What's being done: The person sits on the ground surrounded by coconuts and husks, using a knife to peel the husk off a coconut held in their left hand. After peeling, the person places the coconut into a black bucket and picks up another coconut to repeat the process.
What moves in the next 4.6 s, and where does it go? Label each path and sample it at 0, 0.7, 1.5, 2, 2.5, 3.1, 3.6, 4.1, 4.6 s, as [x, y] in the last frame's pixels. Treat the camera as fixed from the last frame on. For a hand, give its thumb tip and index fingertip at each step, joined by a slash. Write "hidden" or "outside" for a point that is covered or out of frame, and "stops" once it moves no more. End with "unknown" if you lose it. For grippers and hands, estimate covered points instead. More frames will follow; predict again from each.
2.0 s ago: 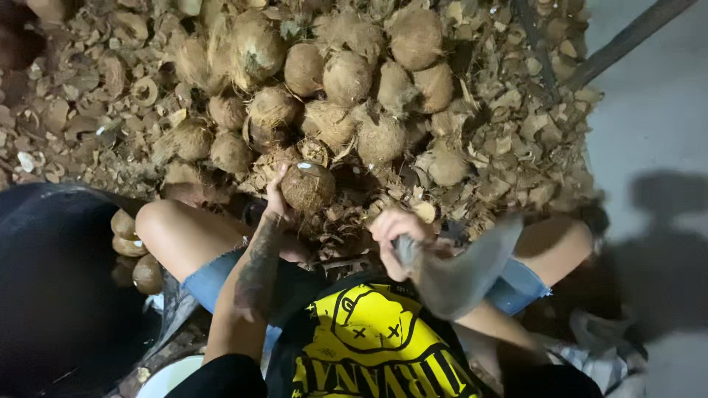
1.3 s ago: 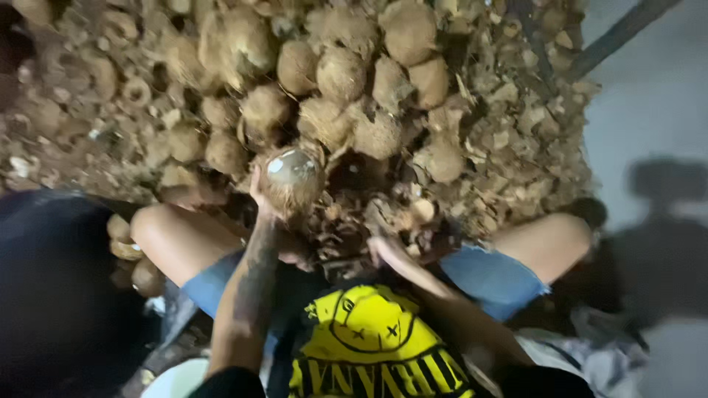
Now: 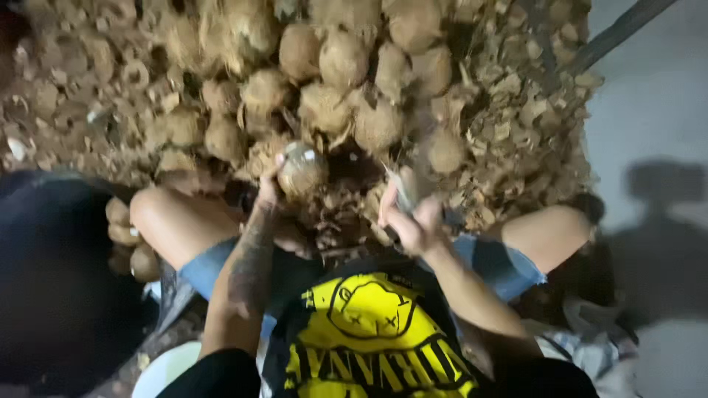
curved knife: [412, 177] [470, 270] [362, 194] [362, 203] [498, 295] [408, 260] [420, 272] [449, 235] [410, 170]
left hand: [281, 154]/[299, 155] [291, 154]/[307, 150] [275, 157]/[304, 164] [275, 155]/[306, 157] [292, 159]/[310, 162] [287, 159]/[312, 165] [281, 156]/[303, 155] [281, 157]/[299, 156] [273, 152]/[296, 153]
right hand: [380, 216]/[386, 226] [379, 227]/[388, 225] [363, 238]/[368, 245] [368, 243]/[373, 252] [392, 242]/[402, 241] [372, 224]/[391, 231] [360, 239]/[366, 244] [373, 212]/[373, 217] [383, 218]/[384, 227]

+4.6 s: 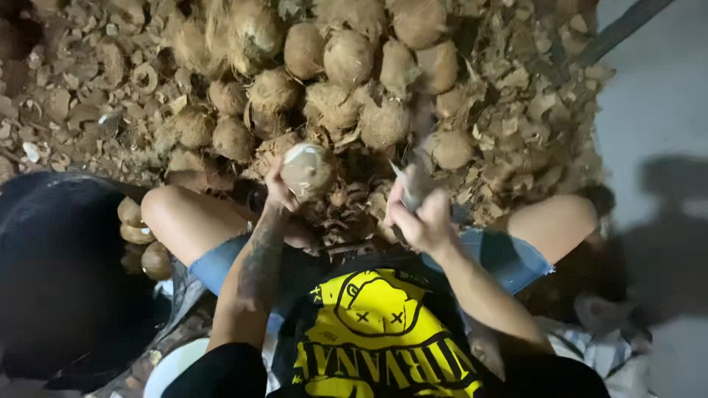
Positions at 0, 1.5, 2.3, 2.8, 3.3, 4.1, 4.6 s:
small coconut: [305, 170] [322, 176] [319, 168] [319, 166] [314, 172] [311, 170] [316, 184]
curved knife: [417, 166] [367, 188] [375, 182] [375, 177] [384, 177] [447, 210] [383, 192]
left hand: [280, 150]/[303, 151] [305, 162]/[321, 161] [304, 156]/[317, 156] [284, 153]/[312, 152] [286, 164]/[310, 157] [296, 155]/[314, 155] [309, 164]/[324, 164]
right hand: [390, 214]/[391, 223] [365, 240]/[376, 252] [378, 233]/[384, 236] [377, 230]/[380, 242] [384, 225]/[389, 235] [386, 222]/[404, 188] [369, 220]/[385, 227]

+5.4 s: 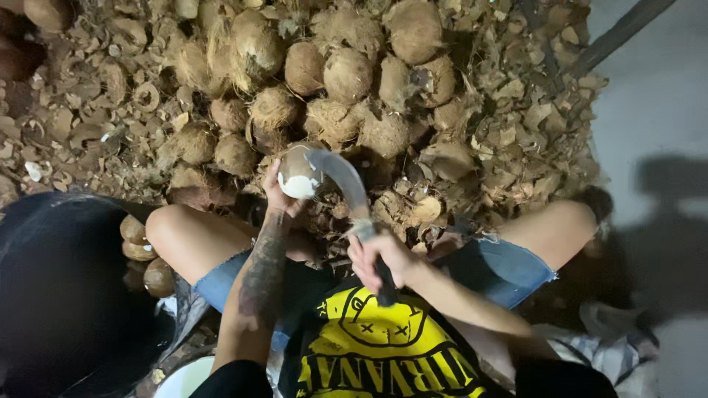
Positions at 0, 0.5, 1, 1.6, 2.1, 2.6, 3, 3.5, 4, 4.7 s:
small coconut: [301, 171] [312, 187] [312, 186] [318, 187] [319, 188] [313, 181] [314, 177] [314, 191] [314, 203] [273, 143]
curved knife: [356, 199] [372, 205] [367, 215] [366, 214] [357, 210] [385, 247] [367, 190] [383, 157] [431, 146] hidden
left hand: [280, 158]/[302, 156] [299, 162]/[316, 165] [292, 167]/[313, 169] [300, 173]/[312, 164] [304, 174]/[317, 173] [292, 165]/[310, 169] [291, 163]/[309, 166] [296, 169]/[317, 171] [301, 183]/[320, 186] [190, 160]/[252, 140]
right hand: [359, 265]/[369, 265] [382, 242]/[385, 239] [366, 243]/[371, 255] [367, 252]/[372, 261] [369, 247]/[371, 250] [359, 243]/[365, 236] [364, 235]/[378, 240] [378, 205]/[386, 203] [408, 172]/[430, 166] [259, 146]/[276, 122]

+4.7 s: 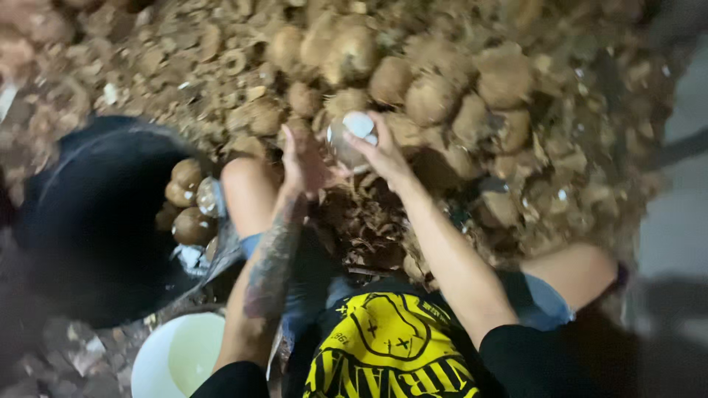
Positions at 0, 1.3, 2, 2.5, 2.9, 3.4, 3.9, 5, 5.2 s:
small coconut: [353, 139] [165, 162] [179, 164] [189, 165] stops
curved knife: hidden hidden hidden [478, 198] [500, 207] [502, 232] [470, 214] [456, 329] [402, 226]
large hairy coconut: [445, 169] [445, 169] [445, 169] [445, 169] [446, 162] [439, 174] [407, 191] [376, 185] [378, 193]
left hand: [283, 129]/[336, 131] [111, 191]/[174, 171] [174, 58]/[230, 51] [377, 147]/[378, 164] [445, 177]/[419, 169] [454, 178]/[409, 162] [369, 162]/[398, 174] [353, 169]/[370, 170] [359, 174]/[375, 175]
right hand: [346, 138]/[363, 122] [191, 190]/[194, 171] [442, 97]/[442, 90] [447, 218]/[461, 220] [473, 230]/[473, 228] [468, 245]/[475, 244] [438, 239]/[444, 237] [405, 282]/[412, 284] [398, 271]/[406, 283]

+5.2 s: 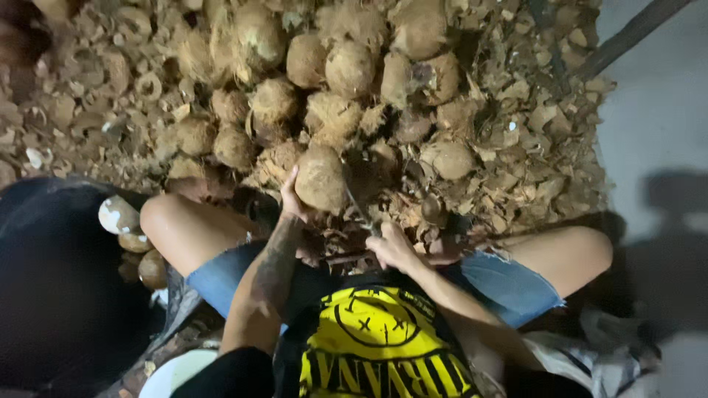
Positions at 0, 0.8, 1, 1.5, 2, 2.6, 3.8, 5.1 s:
curved knife: [356, 203] [381, 204] [388, 176] [369, 186] [366, 200] [380, 178] [348, 186] [400, 200]
large hairy coconut: [322, 179] [311, 162] [310, 169] [299, 169] [322, 177] [312, 179] [316, 164] [329, 179]
left hand: [294, 166]/[315, 162] [276, 162]/[300, 154] [275, 160]/[299, 153] [273, 156]/[300, 149] [291, 166]/[312, 161] [284, 169]/[313, 167] [278, 162]/[288, 150] [297, 163]/[317, 156]
right hand: [365, 249]/[376, 258] [375, 216]/[386, 212] [380, 228]/[386, 240] [380, 232]/[381, 242] [370, 245]/[380, 265] [389, 232]/[395, 242] [371, 241]/[376, 237] [401, 235]/[406, 240]

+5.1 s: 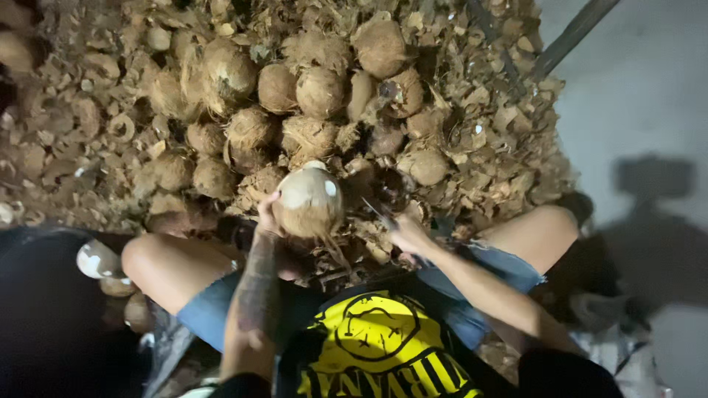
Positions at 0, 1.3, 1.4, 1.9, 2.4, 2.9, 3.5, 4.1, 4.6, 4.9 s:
curved knife: [379, 214] [365, 227] [346, 172] [352, 215] [361, 233] [347, 214] [406, 154] [433, 210] [402, 204] [345, 227]
large hairy coconut: [309, 202] [290, 194] [287, 180] [299, 193] [307, 205] [299, 204] [302, 198] [300, 200] stops
left hand: [275, 189]/[295, 181] [258, 200]/[275, 189] [260, 197]/[279, 189] [277, 191]/[294, 188] [277, 198]/[289, 189] [274, 191]/[299, 198] [266, 195]/[290, 187] [263, 196]/[292, 189] [265, 193]/[285, 183] [262, 196]/[284, 185]
right hand: [385, 247]/[390, 252] [370, 257]/[370, 256] [360, 240]/[363, 243] [366, 262]/[369, 267] [365, 264]/[374, 279] [361, 255]/[367, 260] [371, 246]/[375, 241] [378, 235]/[387, 253] [375, 247]/[382, 256] [364, 269]/[367, 269]

